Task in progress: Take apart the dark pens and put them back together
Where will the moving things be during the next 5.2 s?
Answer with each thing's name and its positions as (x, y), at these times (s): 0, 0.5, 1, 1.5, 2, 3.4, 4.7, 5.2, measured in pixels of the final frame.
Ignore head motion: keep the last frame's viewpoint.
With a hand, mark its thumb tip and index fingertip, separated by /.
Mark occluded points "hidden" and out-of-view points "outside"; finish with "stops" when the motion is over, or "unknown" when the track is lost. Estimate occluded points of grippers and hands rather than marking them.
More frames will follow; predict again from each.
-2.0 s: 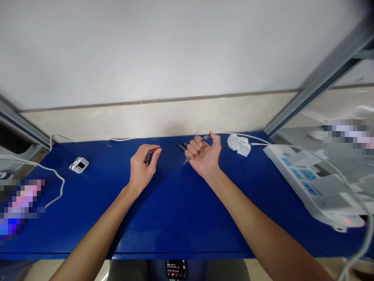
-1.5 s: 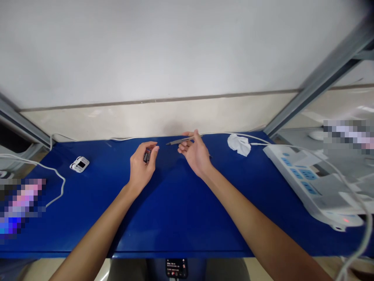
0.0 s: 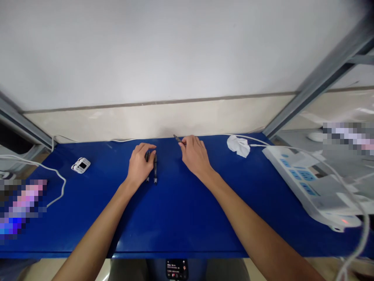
dark click pen: (184, 144) (182, 146) (170, 156) (164, 158) (165, 155) (164, 156) (165, 153) (165, 152)
left hand: (154, 152)/(157, 147) (157, 150)/(158, 143) (164, 156)/(164, 155) (160, 152)/(154, 166) (164, 153)/(164, 155) (165, 157)/(167, 155) (160, 155)/(163, 152) (160, 154)/(162, 152)
right hand: (182, 144)/(182, 143) (180, 147)/(176, 142) (167, 159)/(168, 156) (164, 162)/(165, 161) (170, 156)/(170, 159) (168, 158)/(167, 158) (173, 153)/(168, 152) (173, 153)/(168, 152)

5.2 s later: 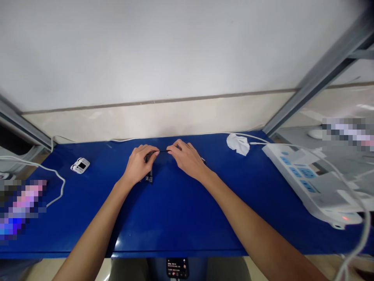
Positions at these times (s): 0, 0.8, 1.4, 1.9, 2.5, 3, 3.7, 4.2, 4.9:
left hand: (158, 153)/(161, 151) (156, 151)/(158, 150) (154, 150)/(157, 149) (157, 152)/(159, 149) (166, 159)/(165, 157) (161, 154)/(162, 153) (162, 155)/(162, 146) (161, 155)/(163, 152) (162, 158)/(166, 153)
right hand: (172, 152)/(167, 151) (171, 150)/(170, 148) (172, 149)/(171, 149) (172, 150)/(171, 150) (169, 158)/(166, 159) (168, 155)/(166, 154) stops

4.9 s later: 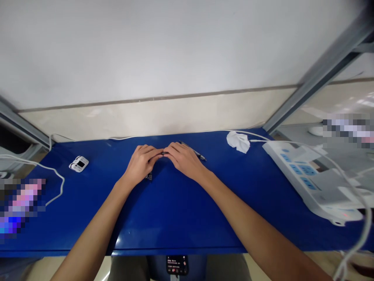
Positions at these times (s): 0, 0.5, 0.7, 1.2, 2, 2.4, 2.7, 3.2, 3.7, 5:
dark click pen: (163, 153) (163, 154) (164, 152) (166, 153) (199, 145) (200, 145) (199, 145) (199, 146) (192, 133) (155, 171)
dark click pen: (195, 152) (195, 152) (195, 152) (195, 152) (195, 152) (195, 152) (195, 152) (195, 152) hidden (185, 138)
left hand: (161, 156)/(165, 151) (160, 157)/(165, 153) (157, 154)/(162, 148) (156, 154)/(162, 149) (163, 155)/(163, 153) (162, 155)/(163, 153) (163, 155)/(164, 154) (162, 155)/(164, 154) (142, 140)/(144, 137) (159, 155)/(161, 148)
right hand: (167, 155)/(165, 154) (166, 157)/(164, 155) (167, 153)/(166, 152) (166, 152)/(167, 155) (210, 126)/(207, 141) (212, 126)/(209, 141) (211, 126)/(208, 141) (212, 127)/(209, 142) (209, 123)/(194, 130) (182, 139)/(182, 138)

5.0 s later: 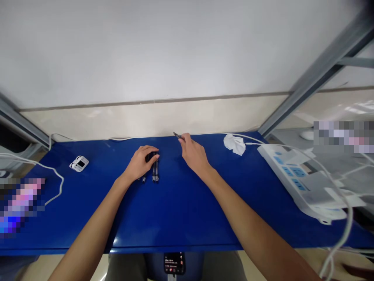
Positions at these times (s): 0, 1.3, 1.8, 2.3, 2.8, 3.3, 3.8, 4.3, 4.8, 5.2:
dark click pen: (183, 140) (166, 153) (165, 157) (163, 154) (161, 157) (161, 157) (162, 151) stops
left hand: (158, 155)/(160, 150) (160, 153)/(162, 152) (160, 153)/(153, 163) (160, 152)/(157, 155) (162, 156)/(160, 158) (161, 159)/(161, 157) (156, 153)/(160, 151) (152, 151)/(156, 149) stops
right hand: (181, 141)/(181, 140) (165, 156)/(168, 157) (160, 161)/(164, 156) (165, 159)/(164, 156) (166, 157)/(166, 158) (165, 158)/(165, 159) (170, 152)/(166, 151) (172, 149)/(169, 149) stops

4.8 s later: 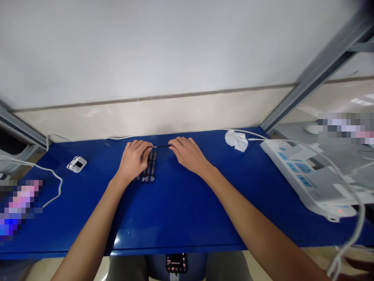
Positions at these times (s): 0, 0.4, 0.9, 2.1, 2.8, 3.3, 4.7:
dark click pen: (162, 146) (162, 147) (162, 145) (163, 153) stops
left hand: (150, 149)/(154, 147) (152, 148)/(153, 148) (151, 148)/(152, 148) (160, 155)/(162, 151) (161, 156)/(162, 153) (160, 156)/(162, 153) (161, 157)/(165, 150)
right hand: (172, 147)/(169, 146) (172, 147)/(169, 146) (173, 146)/(172, 145) (167, 154)/(164, 152) (166, 156)/(163, 155) stops

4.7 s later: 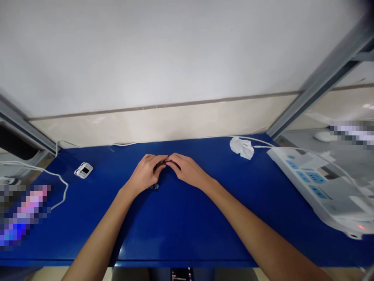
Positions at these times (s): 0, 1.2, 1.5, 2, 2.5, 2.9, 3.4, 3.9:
dark click pen: (165, 162) (165, 161) (165, 161) (167, 159) (167, 157) (168, 157) (168, 156) (171, 151)
left hand: (165, 164)/(170, 157) (164, 161)/(167, 161) (165, 165)/(166, 154) (165, 162)/(166, 155) (164, 159)/(165, 154) (165, 159)/(164, 151) (162, 157)/(162, 154) (161, 155)/(161, 152)
right hand: (169, 162)/(166, 164) (168, 163)/(167, 163) (168, 164)/(166, 163) (170, 161)/(171, 160) (171, 160)/(171, 159) (171, 160)/(172, 159) (170, 159)/(169, 154) (175, 150)/(172, 152)

